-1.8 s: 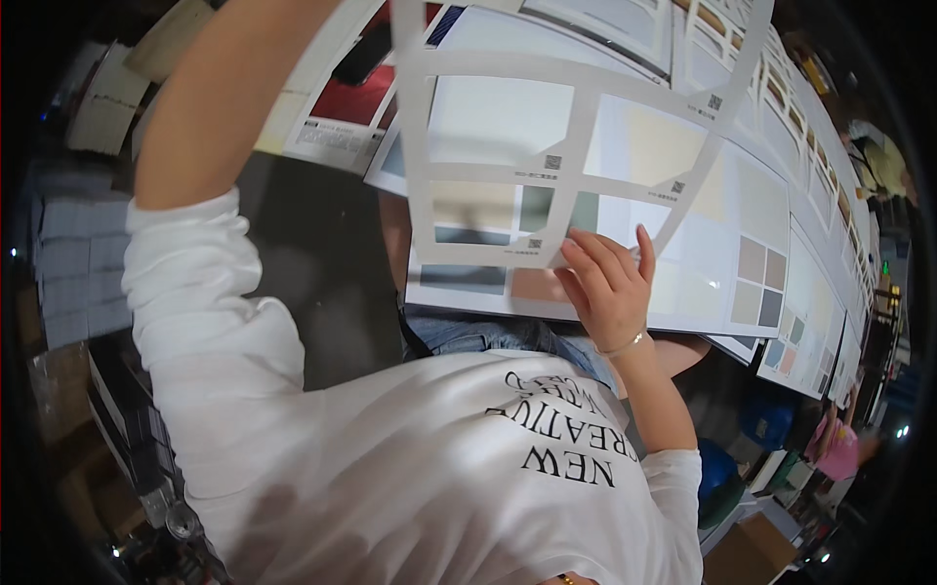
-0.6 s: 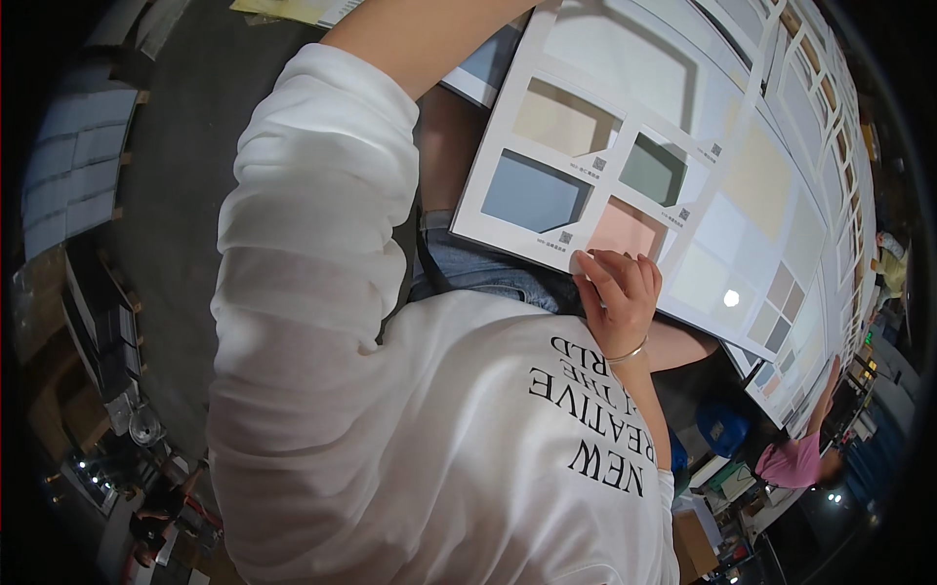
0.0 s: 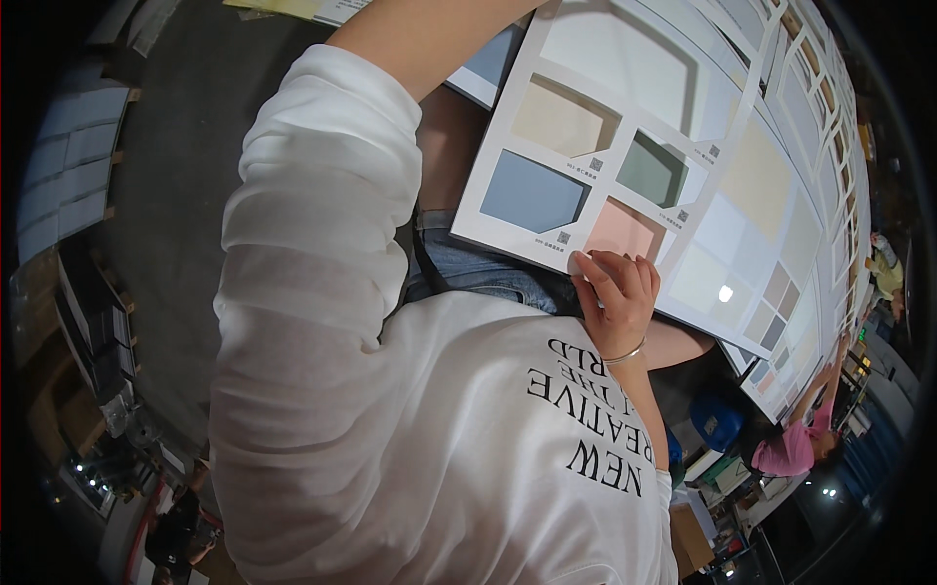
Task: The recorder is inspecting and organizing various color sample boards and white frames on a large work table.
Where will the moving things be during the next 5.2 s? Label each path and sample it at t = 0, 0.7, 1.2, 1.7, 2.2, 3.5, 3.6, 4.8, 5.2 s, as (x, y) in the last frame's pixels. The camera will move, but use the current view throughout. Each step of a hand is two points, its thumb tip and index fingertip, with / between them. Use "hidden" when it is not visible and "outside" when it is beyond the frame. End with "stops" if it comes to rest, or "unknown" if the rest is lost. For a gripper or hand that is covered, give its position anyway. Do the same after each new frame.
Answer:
white cut-out window frame: (624, 117) (625, 118) (627, 118) (627, 116) (623, 116) (622, 117) (625, 117) (602, 122) (601, 120)
left hand: outside outside outside outside (649, 4)/outside (633, 15)/outside (635, 14)/outside (545, 21)/outside (539, 19)/outside
right hand: (580, 275)/(581, 254) (583, 278)/(581, 255) (583, 278)/(580, 255) (584, 278)/(582, 256) (583, 281)/(580, 257) (583, 280)/(578, 257) (583, 281)/(578, 257) (554, 33)/(593, 9) (672, 71)/(704, 61)

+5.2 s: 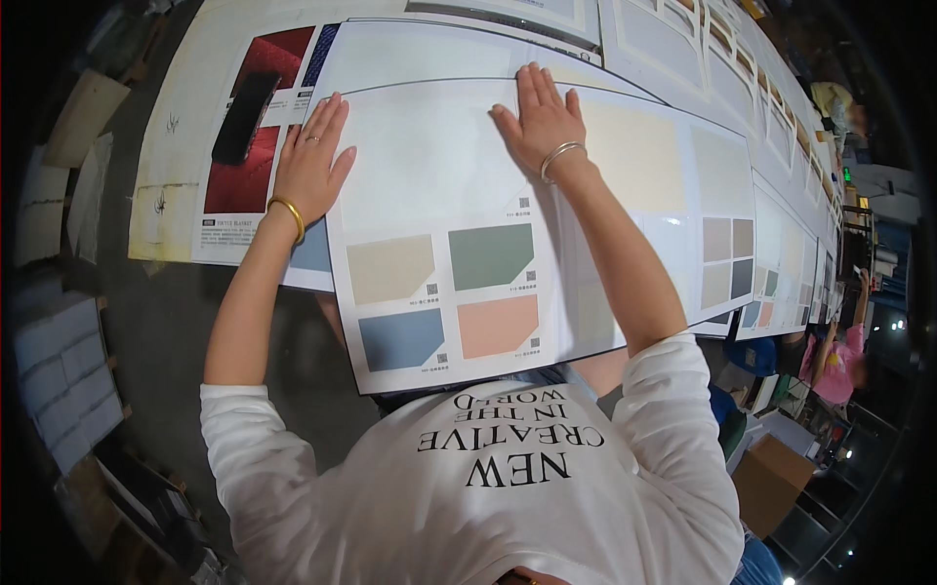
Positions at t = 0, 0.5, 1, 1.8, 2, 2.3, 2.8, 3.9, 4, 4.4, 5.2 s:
white cut-out window frame: (436, 222) (437, 213) (437, 216) (425, 176) (425, 176) (425, 176) (425, 176) (425, 176) (425, 176) (398, 131) (399, 134)
tri-fold color sample board: (632, 216) (632, 216) (632, 216) (632, 216) (632, 216) (632, 216) (632, 216) (636, 205) (640, 207) (618, 198) (621, 193)
left hand: (347, 149)/(343, 103) (340, 143)/(338, 98) (343, 141)/(343, 98) (345, 232)/(340, 179) (371, 340)/(351, 279) (360, 348)/(355, 310) (409, 328)/(427, 308) (402, 318)/(417, 303) (401, 317)/(416, 303) (336, 289)/(348, 276) (524, 286)/(558, 255)
right hand: (490, 109)/(521, 69) (347, 288)/(345, 218) (502, 93)/(524, 54) (523, 366)/(549, 279) (526, 364)/(551, 276) (503, 342)/(529, 264) (437, 355)/(435, 289) (499, 382)/(488, 338) (507, 380)/(498, 339) (556, 327)/(564, 288) (609, 291)/(618, 267)

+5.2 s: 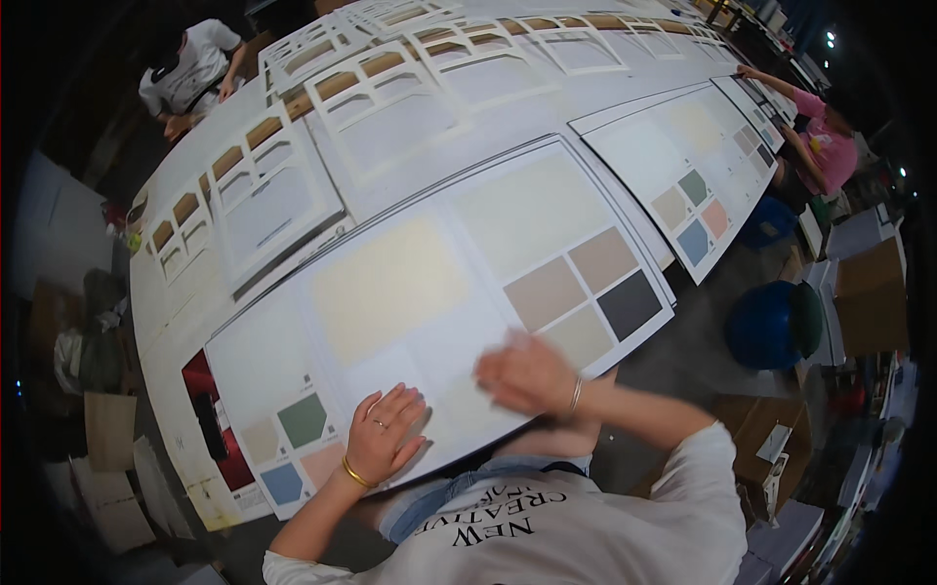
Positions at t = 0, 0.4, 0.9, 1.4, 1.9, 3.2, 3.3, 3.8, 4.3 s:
white cut-out window frame: (477, 60) (477, 60) (468, 59) (476, 62) (487, 21) (374, 495) (384, 483) (338, 386) (341, 372)
left hand: (419, 442)/(419, 408) (432, 443)/(424, 403) (435, 456)/(426, 413) (434, 448)/(427, 408) (426, 424)/(424, 391) (190, 424)/(138, 452) (195, 442)/(150, 466) (80, 331)/(45, 306) (197, 224)/(195, 190)
right hand: (493, 393)/(480, 374) (526, 105)/(528, 108) (521, 103)/(518, 98) (535, 101)/(524, 93) (515, 0)/outside unknown

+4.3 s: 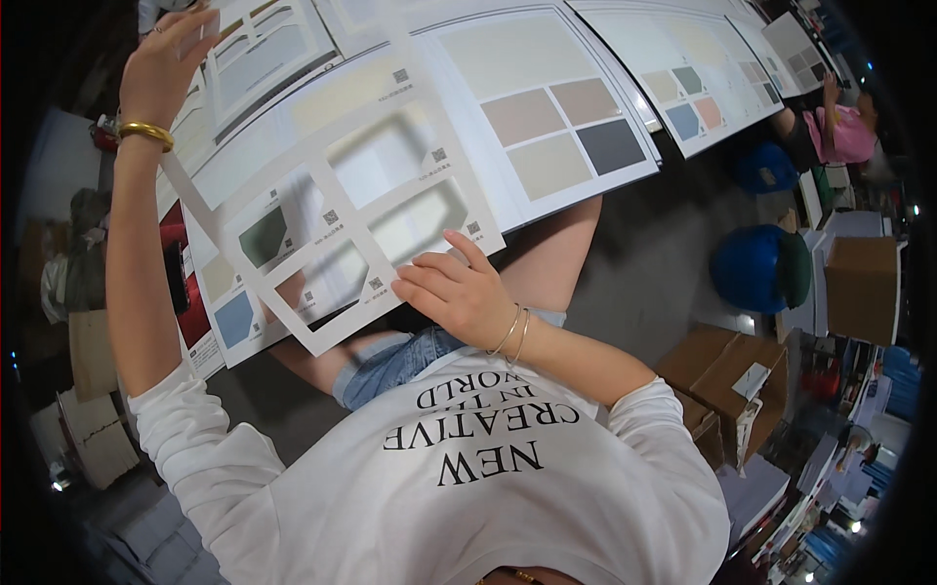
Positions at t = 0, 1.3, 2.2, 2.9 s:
white cut-out window frame: (310, 149) (353, 143) (356, 145) (363, 144)
left hand: (205, 35)/(211, 8) (277, 43)/(282, 25) (274, 45)/(278, 27) (291, 38)/(289, 29)
right hand: (421, 293)/(406, 285) (437, 275)/(422, 259) stops

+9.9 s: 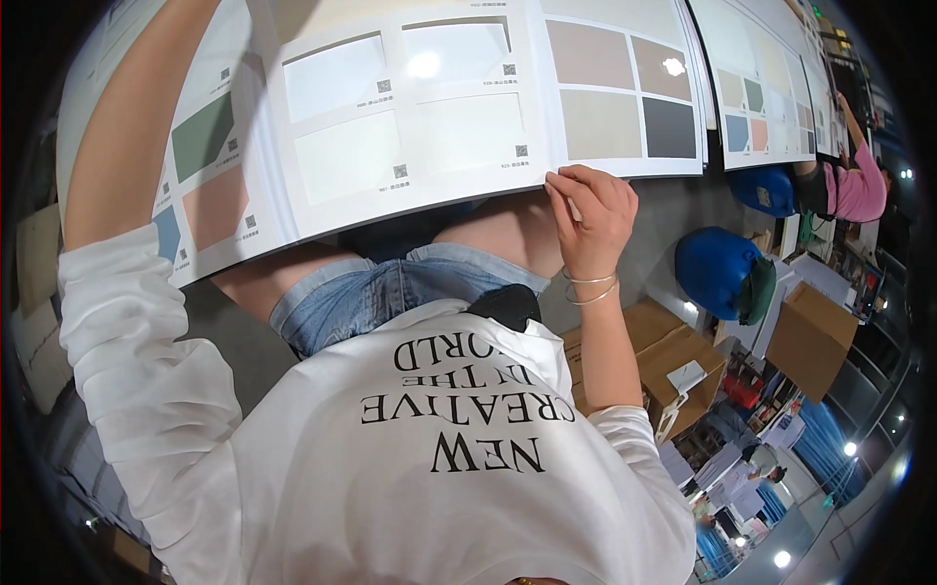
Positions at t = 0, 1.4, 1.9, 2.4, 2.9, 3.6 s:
white cut-out window frame: (389, 20) (389, 34) (394, 45) (395, 47) (408, 44) (400, 54)
right hand: (553, 187)/(554, 179) (389, 122)/(399, 43) unknown

